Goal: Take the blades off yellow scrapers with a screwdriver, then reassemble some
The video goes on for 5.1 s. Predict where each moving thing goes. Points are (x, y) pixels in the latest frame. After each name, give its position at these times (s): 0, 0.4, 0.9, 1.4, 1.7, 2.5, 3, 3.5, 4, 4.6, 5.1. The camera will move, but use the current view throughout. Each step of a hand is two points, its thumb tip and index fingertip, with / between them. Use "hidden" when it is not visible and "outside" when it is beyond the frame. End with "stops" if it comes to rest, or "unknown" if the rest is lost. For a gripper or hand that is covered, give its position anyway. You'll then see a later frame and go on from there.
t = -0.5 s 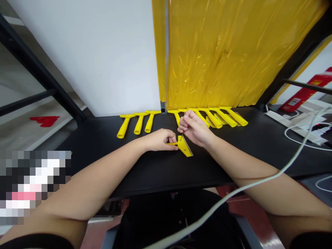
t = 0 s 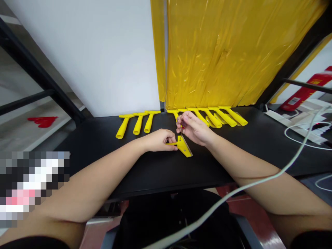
small screwdriver: (183, 127) (183, 127) (185, 126) (185, 126) (184, 127) (184, 127) (186, 125) (189, 124) (189, 133) (187, 137) (187, 136)
right hand: (183, 117)/(185, 120) (185, 113)/(186, 120) (186, 110)/(185, 121) (187, 111)/(182, 119) (186, 112)/(185, 122) (185, 111)/(187, 120) (186, 109)/(184, 121) (193, 103)/(188, 119) (187, 112)/(189, 126) (186, 130)/(188, 131) (187, 125)/(180, 131)

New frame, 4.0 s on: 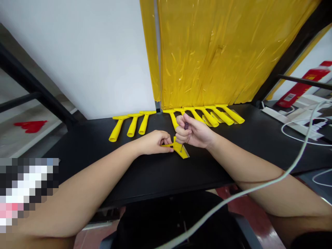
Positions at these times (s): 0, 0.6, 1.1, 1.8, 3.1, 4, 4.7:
right hand: (181, 112)/(185, 127) (181, 132)/(183, 132) (181, 126)/(175, 133) (181, 127)/(183, 132) (182, 124)/(183, 130) (181, 121)/(181, 128) (184, 117)/(179, 128)

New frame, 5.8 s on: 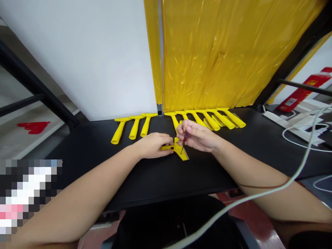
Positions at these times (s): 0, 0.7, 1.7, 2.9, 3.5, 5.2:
yellow scraper: (173, 148) (173, 147) (173, 147) (173, 147) (173, 148) (169, 136)
small screwdriver: (185, 140) (188, 138) (184, 140) (184, 140) (198, 144) (196, 135)
left hand: (173, 152)/(168, 150) (172, 153)/(167, 150) (172, 152)/(171, 149) (172, 152)/(171, 149) (169, 153)/(170, 148) outside
right hand: (186, 129)/(187, 131) (187, 122)/(182, 132) (185, 129)/(186, 136) (184, 126)/(186, 139) (182, 124)/(186, 138) (180, 134)/(183, 125)

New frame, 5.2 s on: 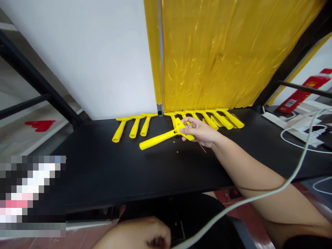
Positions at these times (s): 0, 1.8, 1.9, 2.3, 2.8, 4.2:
right hand: (177, 133)/(181, 125) (176, 131)/(180, 124) (175, 132)/(179, 125) (174, 133)/(177, 128) (177, 142)/(175, 133) (185, 141)/(182, 130)

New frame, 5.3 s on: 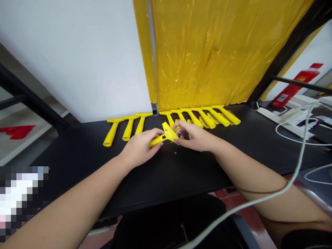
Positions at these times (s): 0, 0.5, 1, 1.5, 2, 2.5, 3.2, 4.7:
yellow scraper: (161, 138) (161, 138) (153, 133) (156, 138) (164, 144) (164, 146) (166, 148) (208, 210)
small screwdriver: (187, 136) (186, 136) (186, 137) (187, 134) (185, 135) (184, 136) (183, 137) (170, 163)
yellow blade clamp plate: (177, 130) (183, 144) stops
left hand: (161, 143)/(163, 135) (161, 143)/(163, 134) (153, 139)/(154, 130) (155, 143)/(156, 137) (159, 150)/(165, 144) (160, 151)/(166, 145) (161, 152)/(166, 147) (193, 208)/(205, 202)
right hand: (177, 142)/(174, 133) (174, 142)/(173, 140) (178, 141)/(176, 141) (176, 136)/(175, 134) (173, 140)/(171, 133) (172, 141)/(172, 136) (170, 143)/(171, 142) (162, 187)/(160, 176)

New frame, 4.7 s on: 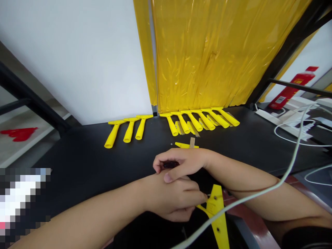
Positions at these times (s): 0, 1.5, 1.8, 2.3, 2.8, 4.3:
yellow scraper: (209, 210) (153, 135) (155, 130) (159, 129) stops
small screwdriver: (170, 165) hidden hidden hidden hidden (194, 131)
left hand: (194, 208)/(205, 203) (156, 128)/(156, 125) (161, 123)/(157, 120) (162, 124)/(159, 119) (167, 135)/(163, 126) (167, 135)/(167, 126)
right hand: (163, 188)/(161, 177) (176, 134)/(173, 131) (176, 135)/(173, 131) (177, 135)/(173, 132) (177, 136)/(173, 132) (186, 139)/(187, 136)

